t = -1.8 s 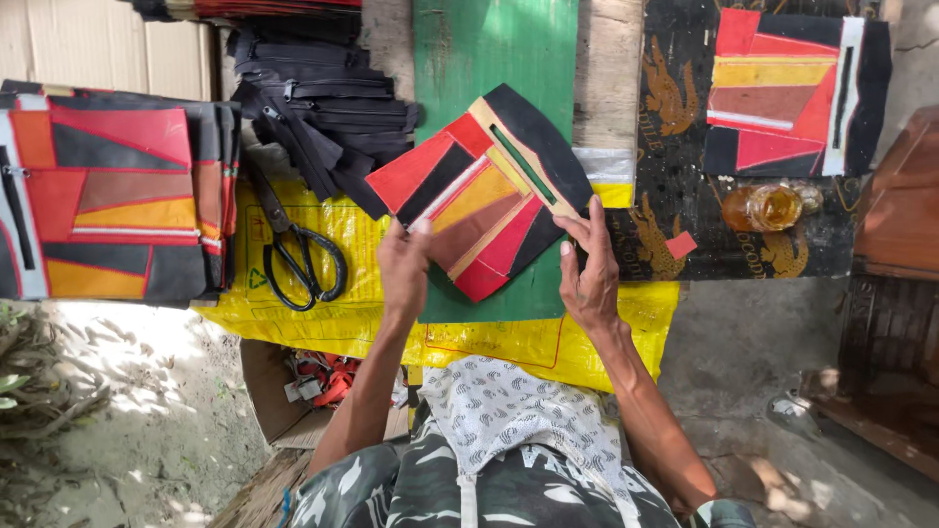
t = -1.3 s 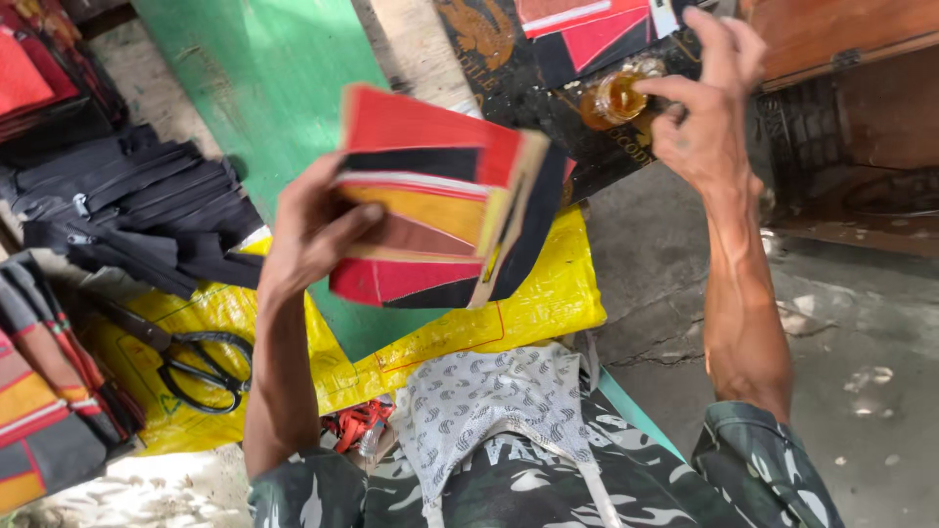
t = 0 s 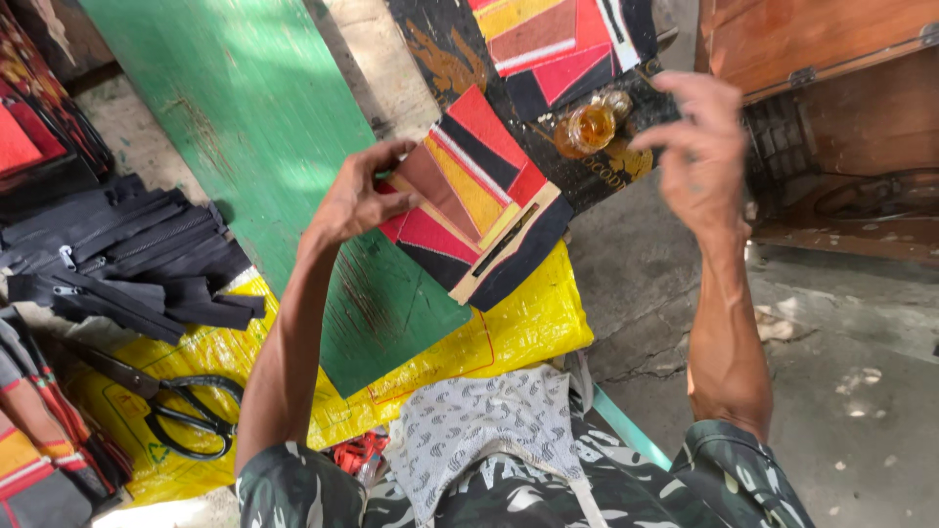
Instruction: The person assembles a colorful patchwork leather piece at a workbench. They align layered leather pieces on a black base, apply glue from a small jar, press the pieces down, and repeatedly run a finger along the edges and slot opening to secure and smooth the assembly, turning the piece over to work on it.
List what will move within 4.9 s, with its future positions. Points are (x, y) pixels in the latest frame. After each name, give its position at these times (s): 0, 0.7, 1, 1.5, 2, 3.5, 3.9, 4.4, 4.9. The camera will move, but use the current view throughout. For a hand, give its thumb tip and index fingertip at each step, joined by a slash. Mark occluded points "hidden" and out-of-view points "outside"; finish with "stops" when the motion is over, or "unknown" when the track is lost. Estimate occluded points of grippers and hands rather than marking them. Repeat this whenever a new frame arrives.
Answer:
patchwork leather panel with tan slot strip and black top: (472, 201) (471, 216) (471, 216) (471, 216) (471, 216) (498, 200) (506, 202) stops
patchwork leather panel with white slot strip: (562, 44) (562, 44) outside outside outside hidden hidden hidden hidden
left hand: (417, 202)/(414, 149) (491, 87)/(464, 42) (503, 72)/(493, 57) (499, 35)/(468, 3) (496, 23)/outside (443, 182)/(438, 144) (455, 174)/(452, 137) (457, 169)/(451, 137) (460, 168)/(455, 134)
right hand: (673, 143)/(644, 130) (661, 34)/outside (652, 10)/outside outside outside (594, 218)/(607, 190) (577, 288)/(569, 221) (596, 242)/(642, 198) (575, 142)/(668, 105)

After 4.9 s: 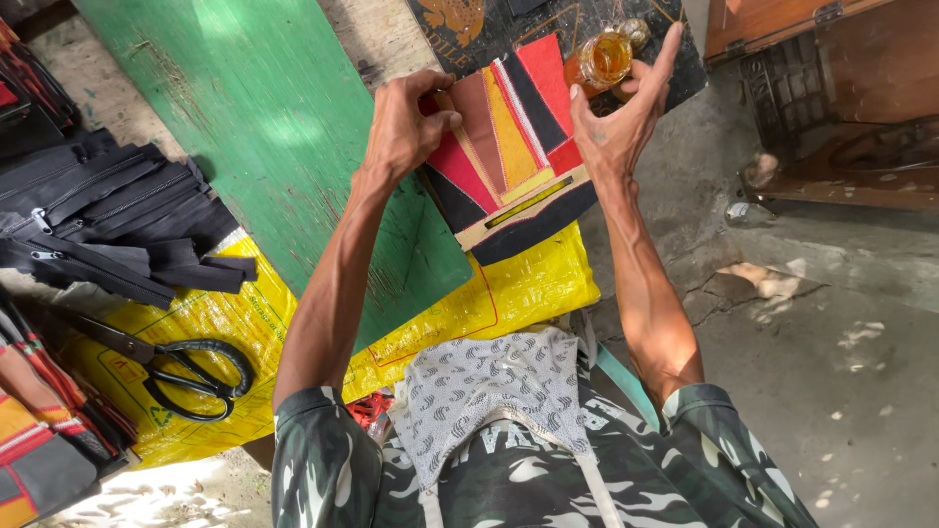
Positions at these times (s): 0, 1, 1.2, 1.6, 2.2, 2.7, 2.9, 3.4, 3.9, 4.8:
patchwork leather panel with tan slot strip and black top: (508, 150) (514, 142) (513, 142) (513, 143) (513, 142) (515, 138) (514, 135) stops
left hand: (454, 119)/(448, 82) (454, 139)/(449, 92) (455, 141)/(451, 93) (455, 139)/(451, 94) (454, 131)/(449, 89) (454, 127)/(448, 85) (455, 128)/(447, 85) (456, 121)/(449, 82) stops
right hand: (579, 89)/(681, 43) (588, 236)/(586, 159) (588, 232)/(586, 157) (583, 231)/(580, 156) (562, 249)/(537, 181) (580, 230)/(571, 158) (541, 246)/(515, 192) (543, 240)/(512, 191) (535, 239)/(499, 195) (548, 251)/(500, 209)

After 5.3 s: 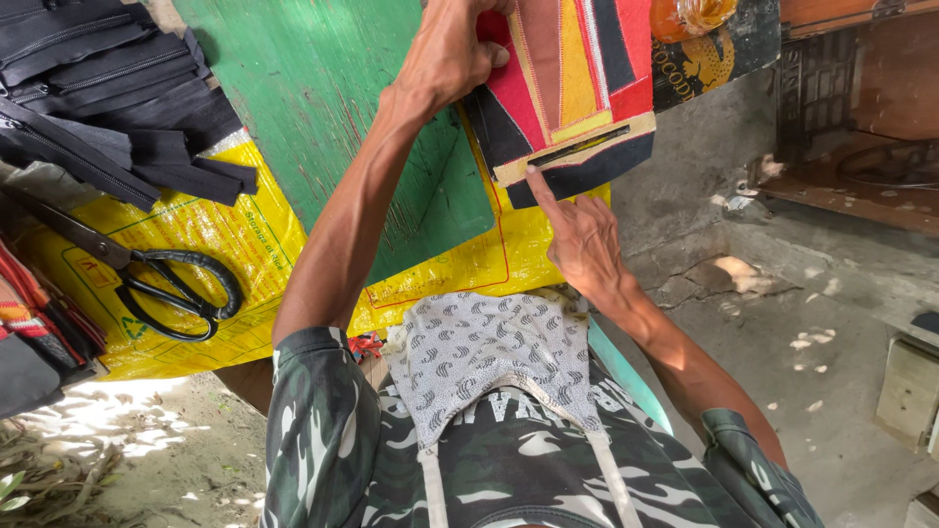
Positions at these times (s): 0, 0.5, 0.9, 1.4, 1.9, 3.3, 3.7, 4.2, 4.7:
patchwork leather panel with tan slot strip and black top: (562, 84) (562, 83) (561, 86) (564, 80) (407, 110) (545, 172) (550, 163) (552, 162) (561, 163)
left hand: (499, 57)/(502, 11) (498, 62)/(501, 12) (499, 64)/(503, 14) (507, 37)/(515, 19) (457, 238)/(452, 208) (497, 205)/(499, 202) (500, 216)/(474, 178) (506, 216)/(494, 182) (517, 225)/(506, 187)
right hand: (568, 223)/(534, 167) (553, 225)/(542, 153) (552, 225)/(523, 161) (595, 208)/(566, 175) (585, 202)/(625, 146) (753, 52)/(722, 19) (717, 55)/(686, 14) (739, 80)/(716, 23) (668, 157)/(676, 93)

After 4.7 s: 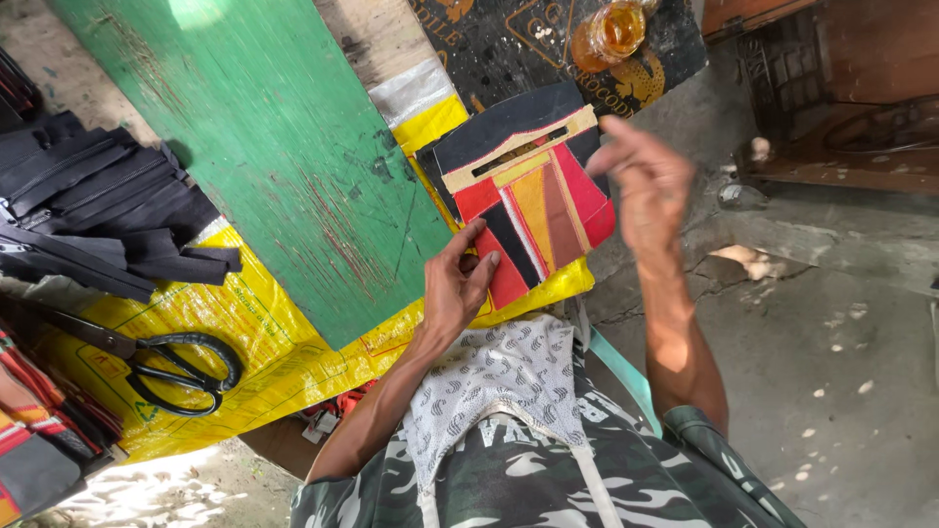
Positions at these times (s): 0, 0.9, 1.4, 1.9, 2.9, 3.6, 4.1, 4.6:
right hand: (620, 168)/(611, 110) (556, 205)/(544, 131) (548, 206)/(531, 132) (549, 196)/(536, 127) (516, 220)/(485, 173) (511, 224)/(475, 166) (530, 207)/(500, 175) (588, 163)/(579, 119)

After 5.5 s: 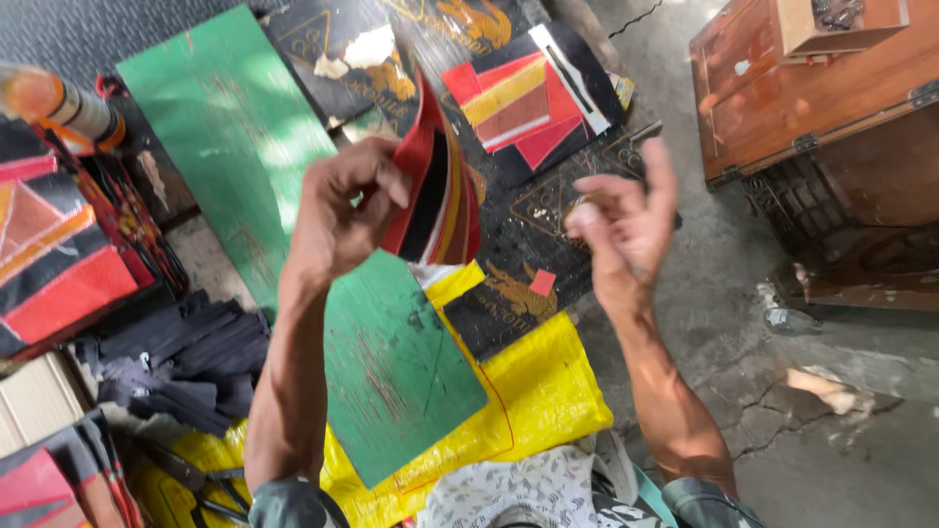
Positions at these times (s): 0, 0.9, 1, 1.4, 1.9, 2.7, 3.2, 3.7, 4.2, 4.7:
patchwork leather panel with tan slot strip and black top: (433, 176) (489, 122) (490, 121) (490, 119) (481, 144) stops
patchwork leather panel with orange diagonal stripe and navy top: (51, 249) (51, 249) (51, 249) (51, 249) (51, 249) (28, 314) (259, 316) (440, 292) (498, 266) (501, 264)
left hand: (392, 194)/(399, 196) (438, 92)/(456, 70) (440, 90)/(457, 68) (445, 82)/(456, 67) (359, 215)/(356, 203) (122, 245)/(114, 225) (213, 282)/(183, 274) (419, 256)/(400, 226) (439, 287)/(442, 262) (436, 276)/(446, 259)
right hand: (597, 213)/(667, 151) (627, 110)/(651, 72) (627, 109)/(650, 71) (622, 99)/(647, 63) (697, 114)/(715, 94) (482, 325)/(479, 280) (441, 318)/(493, 216) (525, 298)/(567, 239) (613, 257)/(639, 218) (631, 233)/(607, 211)

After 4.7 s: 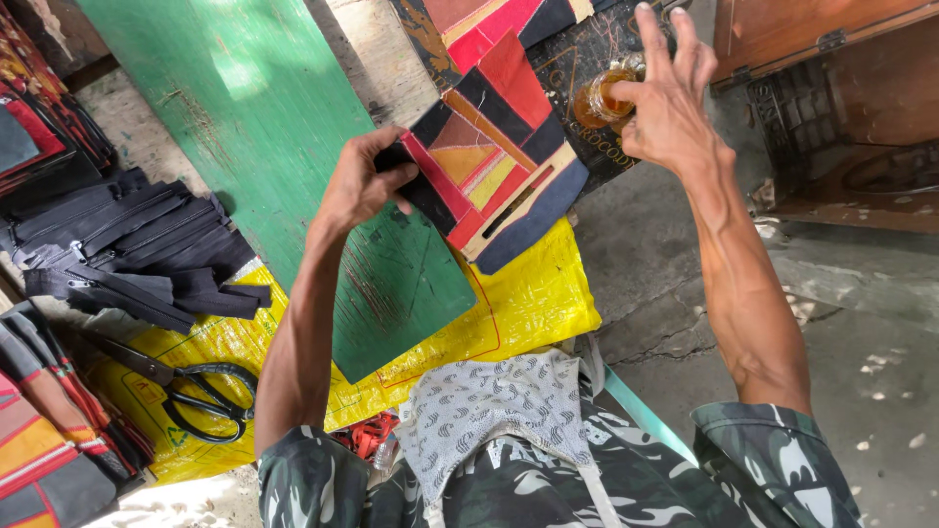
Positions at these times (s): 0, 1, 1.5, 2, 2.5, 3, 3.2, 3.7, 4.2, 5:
patchwork leather panel with orange diagonal stripe and navy top: (491, 158) (505, 175) (516, 177) (515, 177) (514, 176) (514, 175) (513, 174) (512, 172) (511, 173) (442, 191)
left hand: (415, 170)/(426, 149) (461, 201)/(441, 126) (471, 194)/(454, 122) (470, 193)/(453, 122) (470, 193)/(453, 122) (471, 191)/(455, 123) (471, 191)/(454, 122) (472, 187)/(456, 120) (471, 185)/(456, 122) (426, 280)/(400, 224)
right hand: (637, 131)/(615, 102) (667, 168)/(644, 153) (586, 268)/(583, 192) (583, 269)/(575, 193) (565, 275)/(556, 200) (535, 283)/(507, 229) (559, 265)/(545, 200) (539, 287)/(495, 238) (540, 286)/(495, 244) (665, 117)/(626, 89)

